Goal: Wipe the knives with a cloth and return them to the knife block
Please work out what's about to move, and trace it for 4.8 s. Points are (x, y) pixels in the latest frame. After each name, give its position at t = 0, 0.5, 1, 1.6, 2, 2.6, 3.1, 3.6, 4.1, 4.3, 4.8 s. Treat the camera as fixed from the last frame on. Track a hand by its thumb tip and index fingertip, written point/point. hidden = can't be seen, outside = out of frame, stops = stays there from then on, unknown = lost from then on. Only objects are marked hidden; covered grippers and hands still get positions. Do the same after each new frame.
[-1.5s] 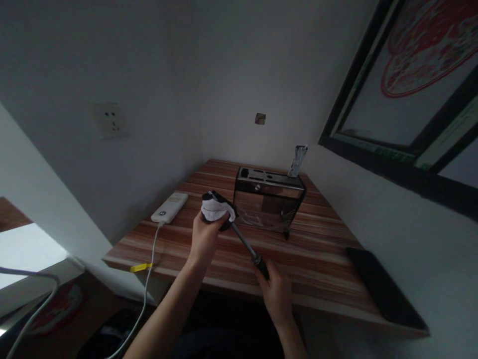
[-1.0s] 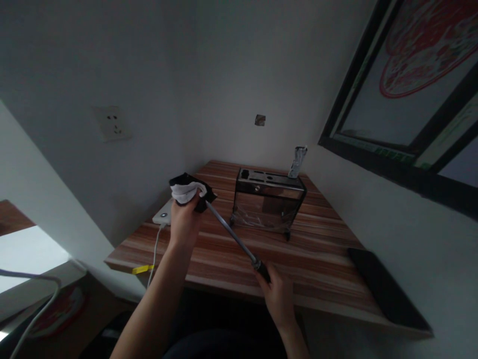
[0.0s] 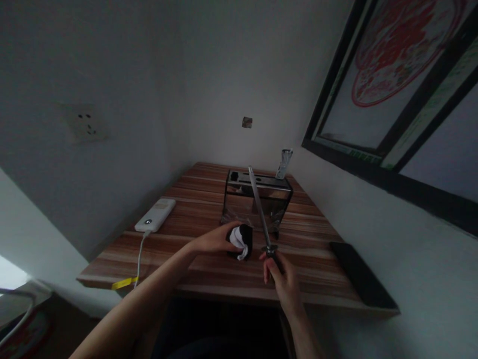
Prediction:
black-handled honing steel: (264, 224) (295, 201) (309, 132) (295, 128) (288, 130) (274, 137) (267, 147) (260, 166) (257, 179) stops
black and white cloth: (240, 241) (243, 238) (240, 238) (241, 249) (241, 252) stops
left hand: (242, 253)/(247, 230) (240, 248)/(246, 226) (239, 236)/(244, 219) (241, 237)/(246, 232) (240, 246)/(247, 235) (225, 218)/(232, 214) (218, 189)/(222, 186) stops
right hand: (267, 258)/(261, 261) (298, 228)/(295, 224) (333, 140)/(346, 128) (339, 26)/(352, 60) (298, 101)/(312, 94) (279, 120)/(279, 111) (274, 128)/(271, 122) (266, 148)/(265, 143) (263, 168)/(262, 163) (263, 171)/(262, 166) (262, 171)/(262, 169)

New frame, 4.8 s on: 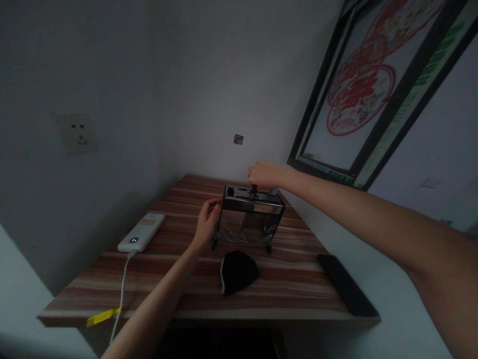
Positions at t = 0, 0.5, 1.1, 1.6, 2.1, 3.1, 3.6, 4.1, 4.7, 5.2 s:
steel cleaver: (272, 195) (272, 195) (272, 195) (272, 195) (272, 195) (272, 195) (267, 192) (266, 191) (268, 178) (276, 158)
left hand: (218, 206)/(221, 203) (220, 207)/(221, 203) (218, 206)/(220, 202) (216, 207)/(218, 202) (209, 198)/(211, 195) (278, 184)/(280, 190) (282, 190)/(285, 184) (283, 187)/(286, 181) (283, 164)/(282, 166) (275, 137)/(277, 139)
right hand: (258, 187)/(257, 185) (258, 189)/(256, 186) (252, 180)/(254, 175) (256, 234)/(255, 236) (243, 247)/(241, 252) (242, 253)/(241, 254) stops

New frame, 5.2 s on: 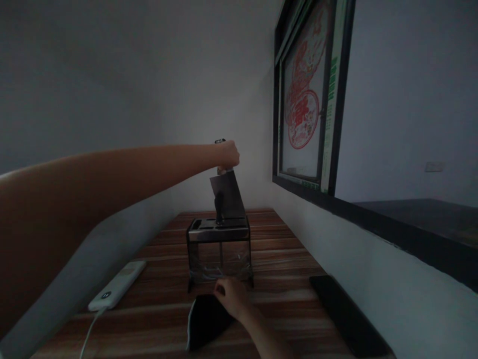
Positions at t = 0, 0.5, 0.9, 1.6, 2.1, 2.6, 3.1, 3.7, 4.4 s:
black and white cloth: (208, 319) (208, 319) (208, 319) (226, 295) (239, 277) (192, 306) (183, 331) (180, 335) (191, 324)
steel cleaver: (227, 185) (230, 168) (199, 207) (189, 299) (193, 286) (207, 277) (208, 287) (208, 294) (212, 289)
left hand: (224, 167)/(226, 169) (214, 165)/(208, 161) (186, 246)/(174, 252) (165, 358)/outside (171, 334)/(173, 342) (177, 335)/(168, 358) (178, 346)/outside (174, 352)/outside outside
right hand: (216, 292)/(213, 294) (217, 292)/(214, 293) (213, 297)/(212, 290) (209, 308)/(211, 290) (231, 277)/(235, 268) (200, 316)/(186, 296) (182, 357)/(169, 338) outside/(156, 339) (187, 358)/(170, 324)

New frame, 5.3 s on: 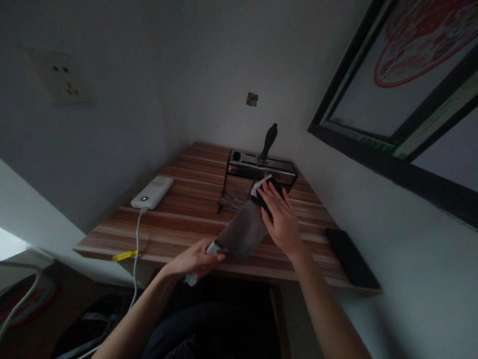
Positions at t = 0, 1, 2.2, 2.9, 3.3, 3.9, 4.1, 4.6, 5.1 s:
black and white cloth: (267, 193) (224, 243) (248, 215) (257, 198) (232, 230) (224, 241) (224, 240) (225, 241) (240, 219)
steel cleaver: (240, 230) (243, 215) (234, 234) (237, 230) (246, 210) (243, 215) (243, 214) (244, 214) (249, 205)
right hand: (264, 209)/(257, 189) (222, 263)/(208, 236) (246, 235)/(235, 215) (256, 215)/(246, 198) (229, 249)/(218, 230) (220, 261)/(207, 239) (221, 262)/(208, 238) (223, 262)/(211, 238) (239, 238)/(227, 220)

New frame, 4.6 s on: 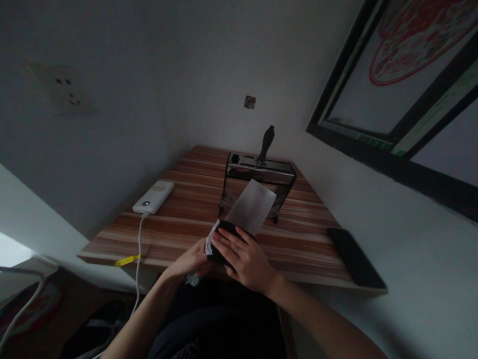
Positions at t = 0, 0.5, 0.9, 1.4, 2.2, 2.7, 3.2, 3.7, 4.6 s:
black and white cloth: (226, 243) (240, 221) (258, 192) (248, 207) (224, 243) (228, 236) (242, 217) (258, 192) (225, 239)
steel cleaver: (244, 216) (249, 206) (239, 228) (236, 232) (245, 217) (246, 214) (234, 235) (239, 227) (244, 215)
left hand: (223, 253)/(217, 258) (225, 255)/(218, 256) (226, 255)/(218, 257) (225, 255)/(217, 256) (221, 258)/(226, 246) (223, 257)/(221, 256) stops
right hand: (224, 264)/(212, 241) (240, 240)/(228, 222) (254, 208)/(245, 191) (243, 225)/(234, 205) (220, 263)/(208, 241) (225, 258)/(214, 236) (239, 236)/(228, 216) (254, 206)/(246, 188) (222, 258)/(211, 239)

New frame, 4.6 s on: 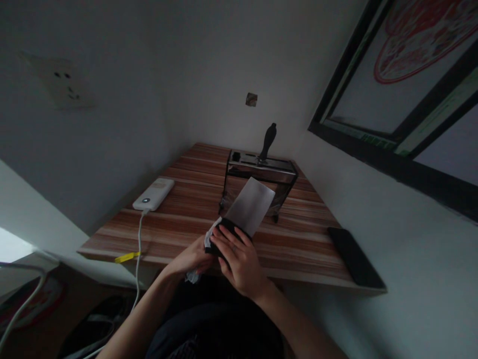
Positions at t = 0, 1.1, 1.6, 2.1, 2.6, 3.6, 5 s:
black and white cloth: (225, 237) (239, 219) (261, 193) (261, 194) (234, 226) (225, 239) (258, 189)
steel cleaver: (244, 213) (248, 205) (240, 228) (240, 229) (248, 208) (245, 214) (240, 225)
left hand: (222, 255)/(219, 254) (226, 252)/(219, 253) (225, 256)/(218, 257) (225, 257)/(218, 257) (224, 256)/(219, 253) (221, 252)/(224, 245) (226, 253)/(219, 255)
right hand: (222, 256)/(211, 236) (238, 236)/(226, 219) (259, 207)/(249, 190) (259, 209)/(251, 191) (230, 246)/(221, 226) (221, 260)/(210, 239) (256, 202)/(248, 186)

